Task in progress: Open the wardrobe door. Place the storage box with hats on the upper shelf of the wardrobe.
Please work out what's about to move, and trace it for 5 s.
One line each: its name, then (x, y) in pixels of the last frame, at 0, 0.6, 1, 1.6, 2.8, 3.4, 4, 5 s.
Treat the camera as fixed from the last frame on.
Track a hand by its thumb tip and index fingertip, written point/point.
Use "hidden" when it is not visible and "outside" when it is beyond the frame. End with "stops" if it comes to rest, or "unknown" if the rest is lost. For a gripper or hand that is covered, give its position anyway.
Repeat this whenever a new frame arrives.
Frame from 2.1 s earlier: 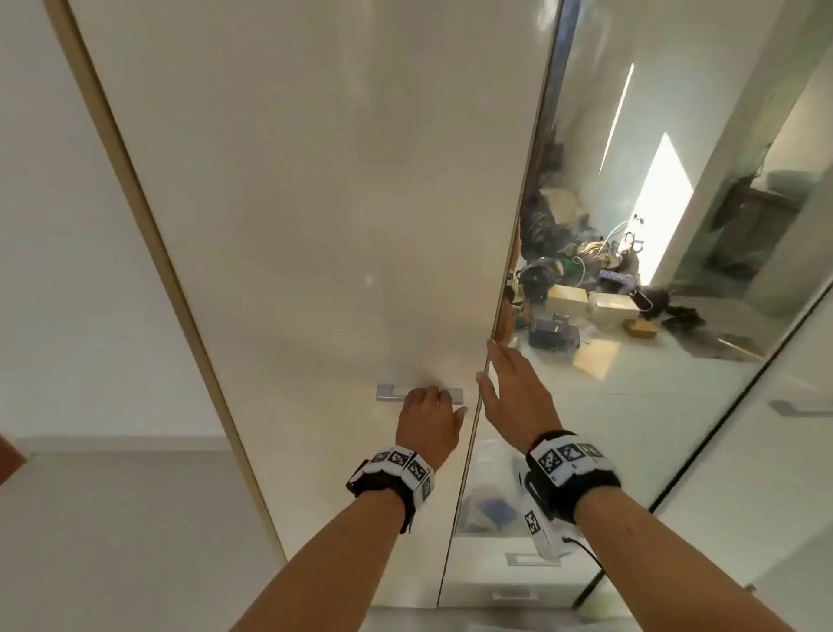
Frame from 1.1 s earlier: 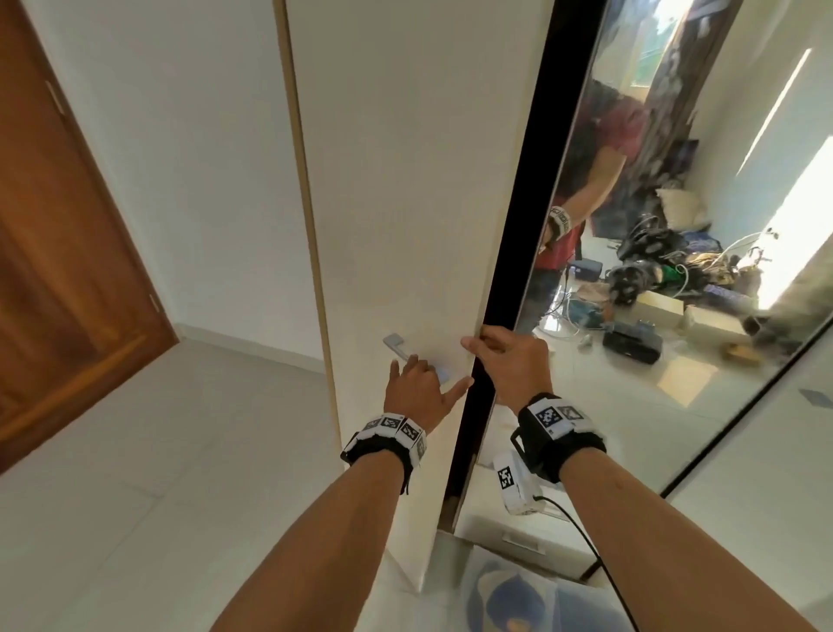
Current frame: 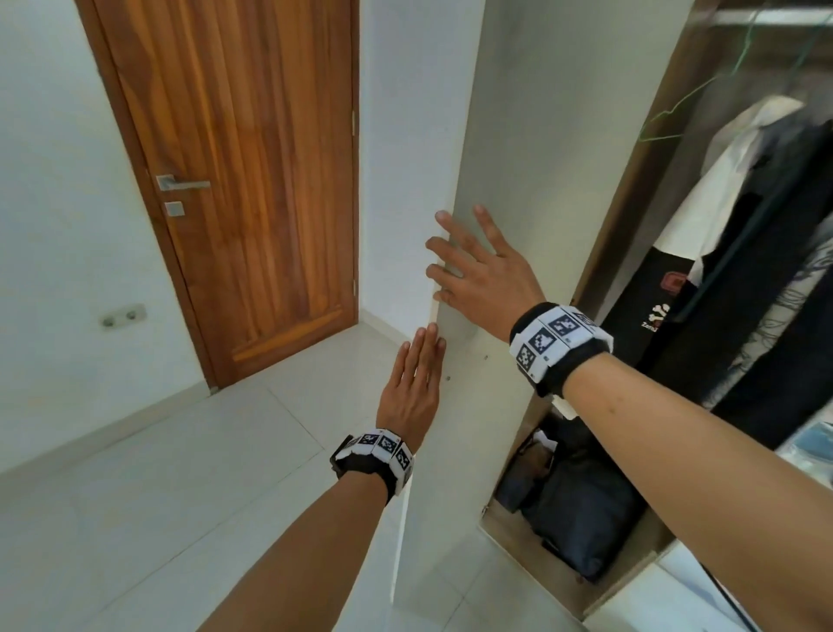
plain cream wardrobe door: (527, 248) (487, 247) stops
mirrored wardrobe door: (810, 450) (810, 450) (810, 450) outside outside outside outside outside
left hand: (416, 370)/(432, 342) (576, 451)/(571, 417) outside/(830, 364) outside unknown
right hand: (446, 288)/(447, 269) (586, 310)/(566, 280) outside outside unknown

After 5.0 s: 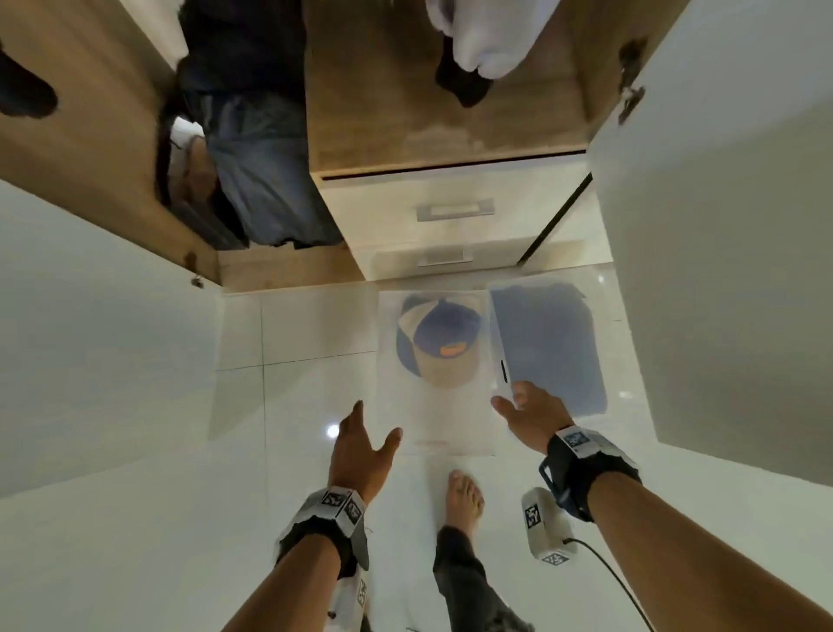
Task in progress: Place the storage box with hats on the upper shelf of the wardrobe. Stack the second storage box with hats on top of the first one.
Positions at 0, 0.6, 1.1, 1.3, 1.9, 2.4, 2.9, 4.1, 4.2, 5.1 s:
clear box with blue and beige cap: (437, 369) (434, 370) (392, 383) (328, 394) hidden hidden hidden hidden hidden hidden
left hand: (399, 429)/(356, 399) (406, 391)/(377, 377) (351, 411)/(328, 395) (273, 439)/(246, 403) unknown
right hand: (493, 397)/(510, 387) (470, 395)/(478, 384) (441, 393)/(449, 368) (391, 411)/(411, 369) unknown

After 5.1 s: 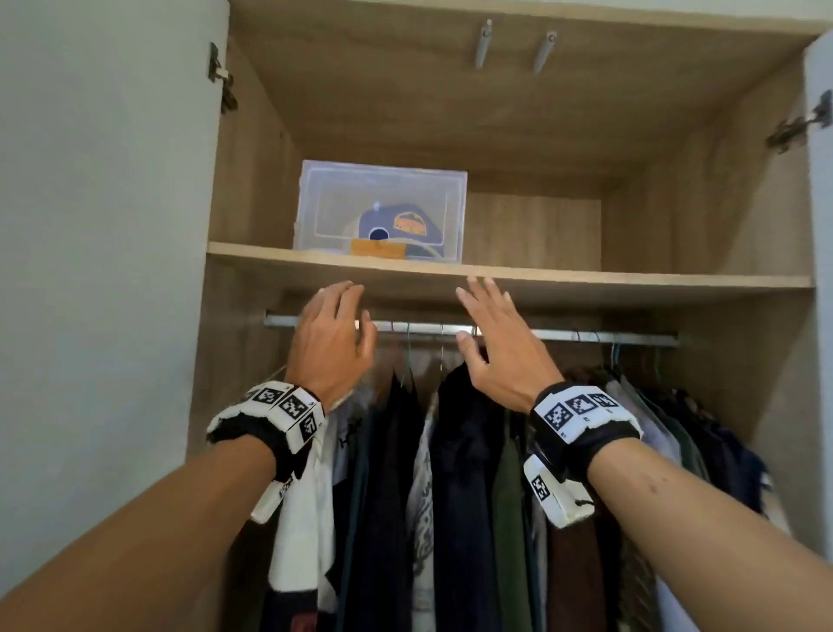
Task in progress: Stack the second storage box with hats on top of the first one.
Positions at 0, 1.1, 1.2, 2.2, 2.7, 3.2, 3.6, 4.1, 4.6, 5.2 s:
left hand: (365, 317)/(360, 291) outside unknown
right hand: (460, 334)/(459, 287) outside unknown

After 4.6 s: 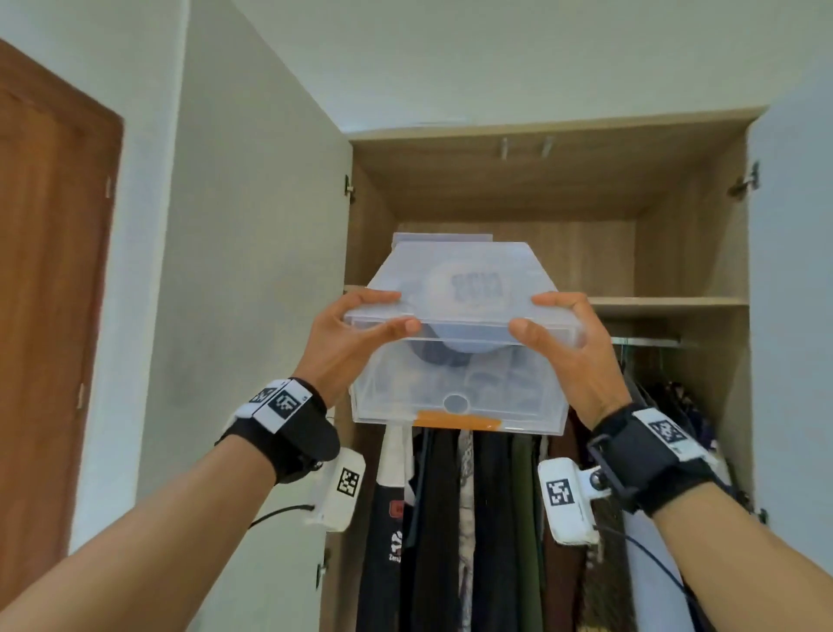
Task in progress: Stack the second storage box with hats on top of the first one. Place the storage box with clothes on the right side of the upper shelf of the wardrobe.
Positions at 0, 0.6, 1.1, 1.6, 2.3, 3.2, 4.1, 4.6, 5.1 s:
clear box with GAME OVER cap: (459, 339) (473, 214) (459, 188) (450, 197) (444, 210) stops
left hand: (413, 324)/(399, 299) (440, 171)/(424, 167) (430, 142)/(409, 144) (402, 225)/(425, 197) (413, 233)/(420, 215) (493, 373)/(492, 374) outside outside outside
right hand: (518, 330)/(535, 305) (520, 170)/(530, 161) (455, 247)/(452, 200) (461, 219)/(451, 197) (456, 236)/(448, 212) (534, 389)/(531, 369) outside outside outside

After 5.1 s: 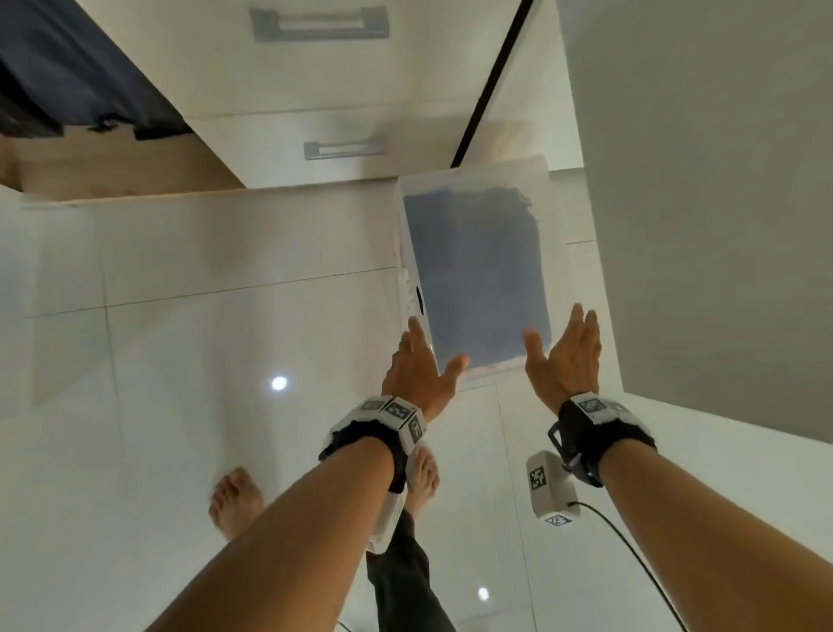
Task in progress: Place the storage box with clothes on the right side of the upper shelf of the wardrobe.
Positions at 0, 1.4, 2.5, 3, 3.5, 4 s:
clear box with dark blue-grey clothes: (479, 274) (278, 281) hidden hidden hidden hidden
left hand: (466, 354)/(412, 314) (197, 356)/(174, 319) unknown
right hand: (533, 332)/(579, 307) (351, 342)/(385, 292) unknown

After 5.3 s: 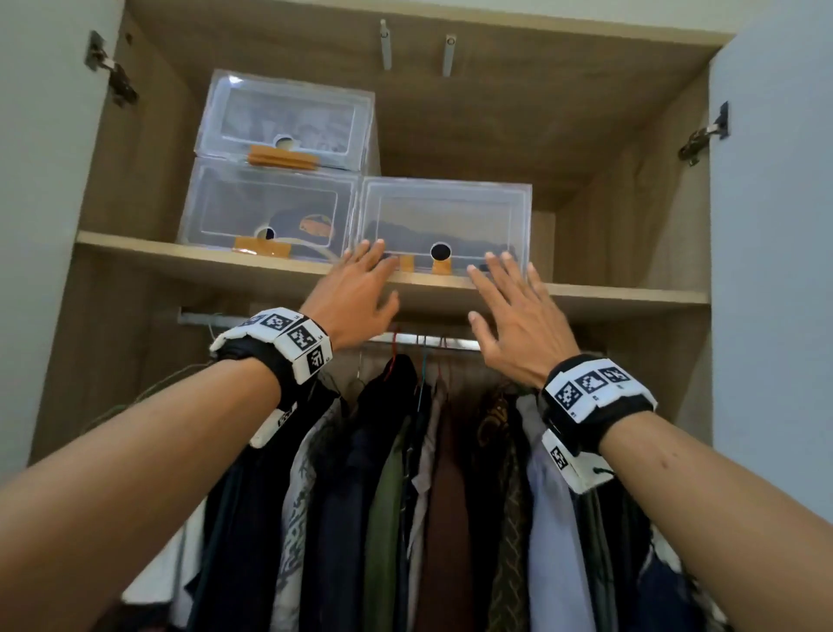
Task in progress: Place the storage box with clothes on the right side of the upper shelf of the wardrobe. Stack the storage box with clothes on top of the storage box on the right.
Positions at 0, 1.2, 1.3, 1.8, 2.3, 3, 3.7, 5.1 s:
left hand: (399, 295)/(398, 256) outside unknown
right hand: (472, 315)/(472, 267) outside unknown

